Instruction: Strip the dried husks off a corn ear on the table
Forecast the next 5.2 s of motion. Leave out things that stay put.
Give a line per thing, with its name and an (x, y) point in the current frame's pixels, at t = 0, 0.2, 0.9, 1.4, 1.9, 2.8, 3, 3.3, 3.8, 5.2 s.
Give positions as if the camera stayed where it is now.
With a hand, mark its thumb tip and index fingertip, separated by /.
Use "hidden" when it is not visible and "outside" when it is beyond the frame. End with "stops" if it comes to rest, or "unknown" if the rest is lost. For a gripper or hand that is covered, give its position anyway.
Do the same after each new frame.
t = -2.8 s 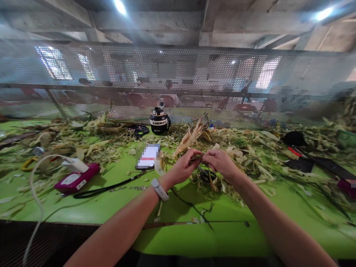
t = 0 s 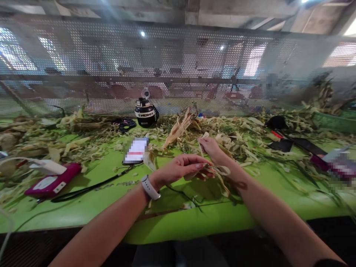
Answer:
twisted bunch of pale corn husk strips: (212, 166) (202, 151) (190, 151) (183, 147) (183, 147) (186, 147) (182, 145) (179, 143) (185, 143) (190, 144)
left hand: (205, 166)/(213, 165) (194, 152)/(199, 149) (192, 149)/(192, 148) (185, 142)/(182, 135) (184, 141)/(184, 138) (186, 141)/(184, 144) (181, 136)/(179, 141) (178, 135)/(177, 140) (185, 139)/(191, 145) (193, 149)/(190, 141)
right hand: (196, 137)/(202, 146) (204, 129)/(205, 137) (195, 136)/(199, 141) (181, 155)/(189, 161) (184, 151)/(192, 157) (189, 148)/(198, 155) (190, 147)/(200, 154) (191, 144)/(200, 153) (192, 136)/(189, 139) (190, 141)/(194, 147)

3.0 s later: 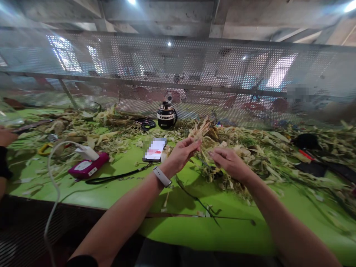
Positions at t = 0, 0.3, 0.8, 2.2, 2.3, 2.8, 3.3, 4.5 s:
twisted bunch of pale corn husk strips: (202, 152) (200, 149) (205, 150) (210, 151) (209, 151) (208, 151) (210, 155) (209, 152)
left hand: (203, 143)/(199, 147) (200, 141)/(197, 146) (206, 146)/(210, 153) (214, 157)/(210, 149) (214, 159)/(210, 148) (204, 146)/(205, 151) (212, 158)/(210, 161) (210, 154)/(206, 160)
right hand: (210, 154)/(220, 163) (212, 152)/(219, 162) (213, 144)/(209, 146) (210, 149)/(213, 155) (210, 149)/(212, 156) (216, 147)/(217, 155) (213, 150)/(218, 159) (211, 152)/(208, 154)

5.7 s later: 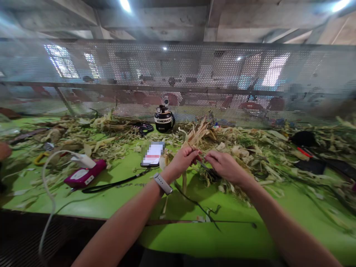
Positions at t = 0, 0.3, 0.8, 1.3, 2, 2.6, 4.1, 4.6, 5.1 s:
twisted bunch of pale corn husk strips: (201, 158) (201, 155) (200, 156) (190, 149) (192, 154) (197, 148) (221, 146) (208, 152) (206, 151)
left hand: (201, 152)/(200, 157) (196, 146)/(201, 153) (200, 150)/(199, 155) (189, 140)/(188, 144) (195, 142)/(193, 143) (194, 143)/(194, 148) (204, 155)/(200, 150) (210, 155)/(206, 161) (205, 153)/(203, 153)
right hand: (206, 157)/(207, 163) (209, 154)/(214, 162) (207, 155)/(212, 162) (212, 149)/(216, 156) (190, 166)/(191, 164) (212, 146)/(208, 151) (214, 148)/(212, 148) (211, 150)/(208, 153) (209, 149)/(209, 157)

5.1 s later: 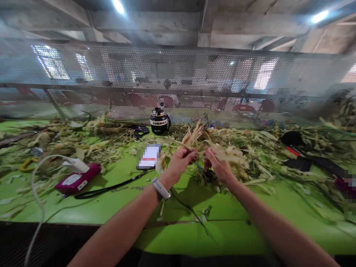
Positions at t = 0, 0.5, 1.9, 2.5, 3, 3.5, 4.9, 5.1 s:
left hand: (201, 154)/(199, 154) (195, 150)/(192, 155) (199, 161)/(201, 160) (199, 157)/(196, 154) (195, 152)/(192, 150) (196, 154)/(193, 151) (199, 161)/(199, 158) (201, 163)/(199, 160)
right hand: (205, 150)/(204, 158) (197, 160)/(199, 158) (204, 153)/(203, 156) (204, 151)/(206, 152) (203, 159)/(199, 157) (201, 155)/(198, 157) (212, 147)/(210, 150) (211, 145)/(211, 152)

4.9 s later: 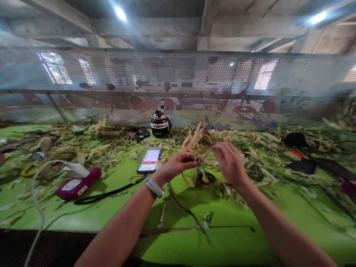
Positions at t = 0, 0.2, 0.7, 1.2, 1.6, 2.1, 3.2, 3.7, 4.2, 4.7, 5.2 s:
twisted bunch of pale corn husk strips: (202, 159) (203, 161) (190, 156) (198, 159) (198, 160) (202, 160) (200, 156) (202, 159) (201, 159) (207, 166) (206, 168)
left hand: (200, 164)/(200, 161) (202, 167)/(200, 164) (191, 154)/(190, 155) (201, 160)/(197, 160) (202, 164)/(197, 161) (203, 168)/(202, 163) (201, 162)/(197, 155) (204, 165)/(202, 159) (202, 163)/(201, 155) (208, 168)/(205, 156) (207, 167)/(202, 155)
right hand: (213, 150)/(211, 153) (212, 149)/(212, 155) (202, 163)/(195, 155) (204, 157)/(202, 162) (202, 161)/(202, 165) (203, 160)/(203, 162) (204, 156)/(205, 149) (204, 159)/(200, 155) (204, 158)/(204, 160) (204, 157)/(201, 166) (202, 156)/(209, 167)

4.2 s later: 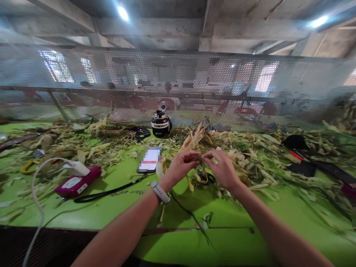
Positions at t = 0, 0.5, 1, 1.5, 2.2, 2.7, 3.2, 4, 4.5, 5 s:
twisted bunch of pale corn husk strips: (201, 159) (207, 166) (206, 168) (213, 172) (205, 159) (207, 162) (200, 161) (195, 163) (195, 161) (192, 163)
left hand: (202, 163)/(201, 156) (208, 168)/(205, 156) (207, 167)/(202, 156) (214, 179)/(220, 176) (203, 160)/(205, 152) (208, 165)/(208, 163) (203, 159)/(199, 155) (199, 155)/(195, 148) (200, 156)/(197, 150) (195, 152)/(193, 147)
right hand: (204, 158)/(204, 160) (204, 158)/(201, 166) (203, 156)/(209, 167) (208, 150)/(216, 161) (213, 147)/(213, 163) (208, 152)/(214, 160) (206, 157)/(212, 163) (195, 170)/(198, 176) (196, 167)/(198, 173) (194, 175)/(200, 180)

